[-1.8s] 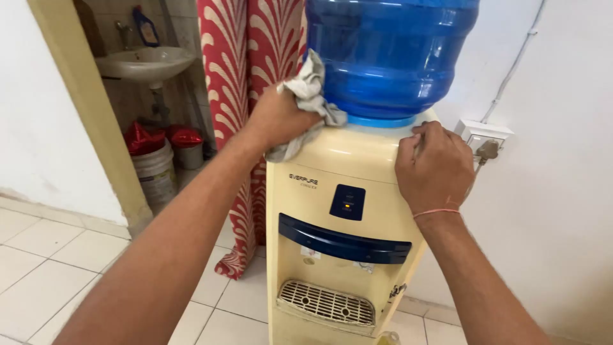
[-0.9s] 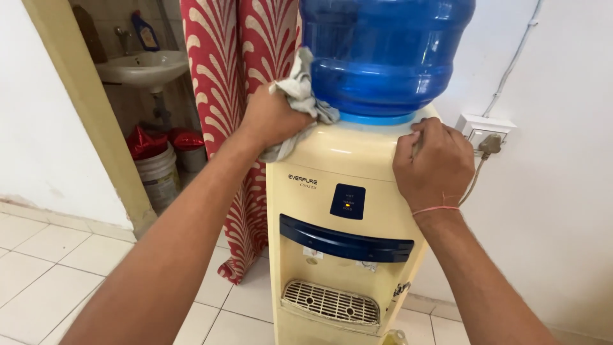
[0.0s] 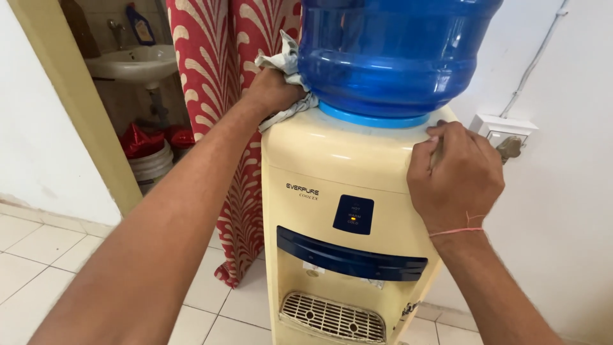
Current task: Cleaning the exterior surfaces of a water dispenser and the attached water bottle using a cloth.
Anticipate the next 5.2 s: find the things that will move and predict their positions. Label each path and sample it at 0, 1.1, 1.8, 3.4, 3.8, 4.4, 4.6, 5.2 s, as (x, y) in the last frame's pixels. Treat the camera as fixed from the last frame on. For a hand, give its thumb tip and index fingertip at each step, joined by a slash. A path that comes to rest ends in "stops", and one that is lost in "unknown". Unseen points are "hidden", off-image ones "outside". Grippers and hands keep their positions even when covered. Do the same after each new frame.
crumpled grey-white cloth: (290, 79) (300, 92) (293, 107) (489, 79) (448, 42) (388, 68) (338, 73) (306, 65)
left hand: (306, 89)/(300, 71) (317, 106)/(314, 95) (313, 124)/(307, 93) (496, 54)/(543, 24) (461, 59)/(472, 12) (376, 89)/(368, 19) (362, 93)/(341, 51) (323, 84)/(306, 74)
right hand: (434, 141)/(431, 144) (445, 143)/(443, 140) (453, 144)/(452, 140) (454, 149)/(455, 145) stops

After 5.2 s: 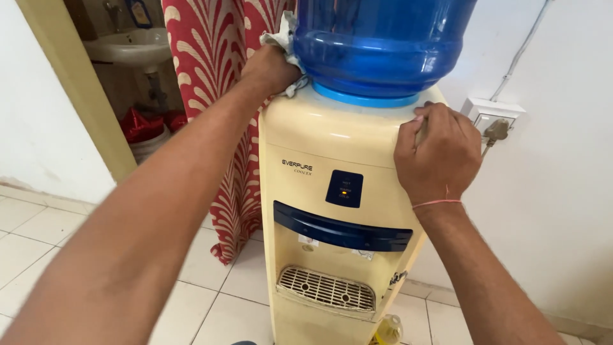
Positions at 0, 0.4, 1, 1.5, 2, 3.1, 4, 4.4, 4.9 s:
crumpled grey-white cloth: (289, 50) (291, 66) (290, 78) (288, 71) (316, 93) (370, 119) (412, 162) (417, 185) (384, 189)
left hand: (305, 68)/(290, 59) (300, 88)/(288, 73) (303, 86)/(300, 72) (303, 85)/(295, 74) (324, 118)/(300, 75) (390, 152)/(346, 65) (337, 140)/(317, 101) stops
right hand: (420, 120)/(418, 120) (419, 119)/(419, 121) (420, 122)/(419, 124) (422, 123)/(423, 120) (422, 122)/(424, 125) (353, 152)/(387, 89) (381, 183)/(399, 156) (386, 210)/(394, 187) (369, 205)/(370, 191)

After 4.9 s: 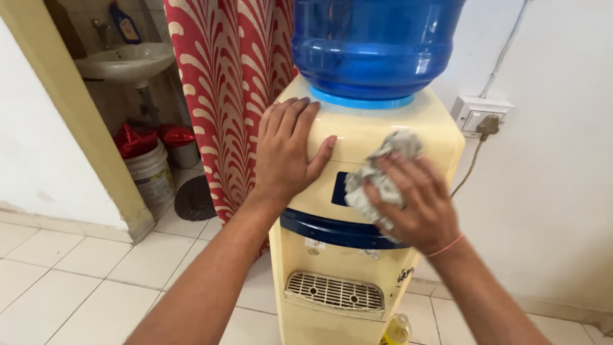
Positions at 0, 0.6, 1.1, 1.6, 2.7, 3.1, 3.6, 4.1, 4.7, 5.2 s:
crumpled grey-white cloth: (380, 180) (344, 201) (313, 218) (391, 176) (404, 243) (423, 193) (382, 148) (422, 120) (431, 112) (431, 125)
left hand: (333, 135)/(315, 102) (322, 130)/(313, 101) (322, 131)/(314, 104) (323, 131)/(312, 103) (322, 131)/(312, 103) (322, 131)/(311, 103) (321, 131)/(312, 103) (318, 134)/(309, 105) stops
right hand: (367, 196)/(367, 182) (336, 220)/(337, 214) (315, 232)/(307, 222) (362, 191)/(373, 170) (386, 259)/(390, 234) (399, 203)/(407, 181) (371, 175)/(360, 151) (400, 116)/(429, 96) (416, 104)/(435, 93) (417, 117)/(436, 106)

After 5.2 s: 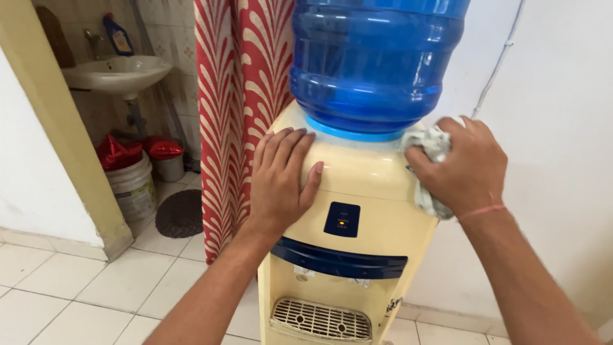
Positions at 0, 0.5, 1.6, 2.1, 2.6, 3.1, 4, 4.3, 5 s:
crumpled grey-white cloth: (428, 158) (430, 146) (427, 169) (411, 153) (372, 154) (393, 159) (331, 136) (358, 159) (289, 101)
left hand: (319, 162)/(310, 134) (322, 164)/(314, 136) (324, 163)/(316, 135) (373, 220)/(334, 138) (382, 163)/(370, 117) (402, 180)/(392, 136) (345, 155)/(323, 114) (362, 191)/(357, 140) (301, 113)/(283, 89)
right hand: (415, 149)/(432, 140) (412, 145)/(424, 136) (411, 160)/(433, 150) (398, 136)/(427, 125) (400, 124)/(400, 111) (417, 148)/(421, 145) (421, 150)/(422, 151) stops

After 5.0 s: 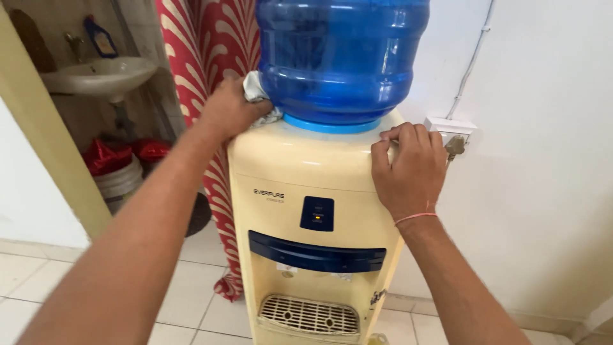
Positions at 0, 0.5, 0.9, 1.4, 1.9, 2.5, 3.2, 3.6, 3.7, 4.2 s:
crumpled grey-white cloth: (259, 96) (350, 158) (381, 163) (378, 141) (358, 169) (292, 229) (392, 127) (373, 168) (376, 157) (391, 122)
left hand: (270, 108)/(252, 83) (355, 181)/(350, 139) (384, 169)/(382, 99) (321, 183)/(293, 107) (297, 163)/(275, 126) (286, 159)/(278, 129) stops
right hand: (385, 141)/(387, 143) (399, 135)/(392, 140) (367, 168)/(396, 119) (374, 151)/(396, 116) (344, 183)/(361, 143) (287, 241)/(289, 223) (378, 127)/(395, 119) (365, 167)/(381, 147) (366, 162)/(381, 141) (380, 125)/(400, 107)

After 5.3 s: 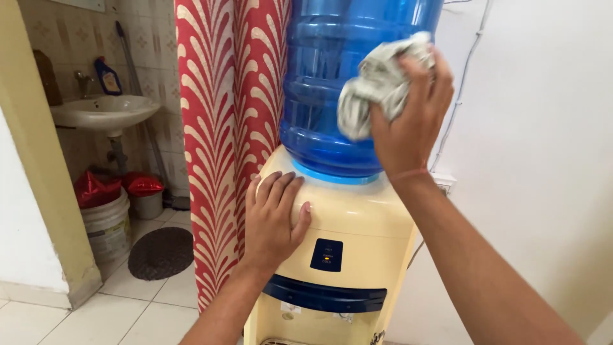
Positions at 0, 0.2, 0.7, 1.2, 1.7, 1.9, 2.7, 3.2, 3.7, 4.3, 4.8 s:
crumpled grey-white cloth: (383, 84) (331, 134) (318, 102) (305, 85) (341, 69) (383, 91) (331, 23) (379, 39) (328, 64) (346, 62) (286, 176)
left hand: (308, 203)/(299, 178) (306, 203)/(297, 177) (309, 206)/(302, 180) (304, 206)/(303, 180) (304, 204)/(304, 177) (303, 203)/(302, 177) (302, 203)/(300, 177) (299, 203)/(298, 177) (299, 204)/(297, 179) (299, 204)/(298, 177) (319, 213)/(271, 156)
right hand: (362, 104)/(385, 73) (329, 148)/(324, 130) (312, 118)/(309, 96) (315, 75)/(308, 69) (343, 86)/(342, 60) (377, 116)/(388, 87) (347, 22)/(334, 5) (381, 40)/(407, 9) (334, 70)/(325, 46) (346, 74)/(354, 34) (284, 199)/(278, 161)

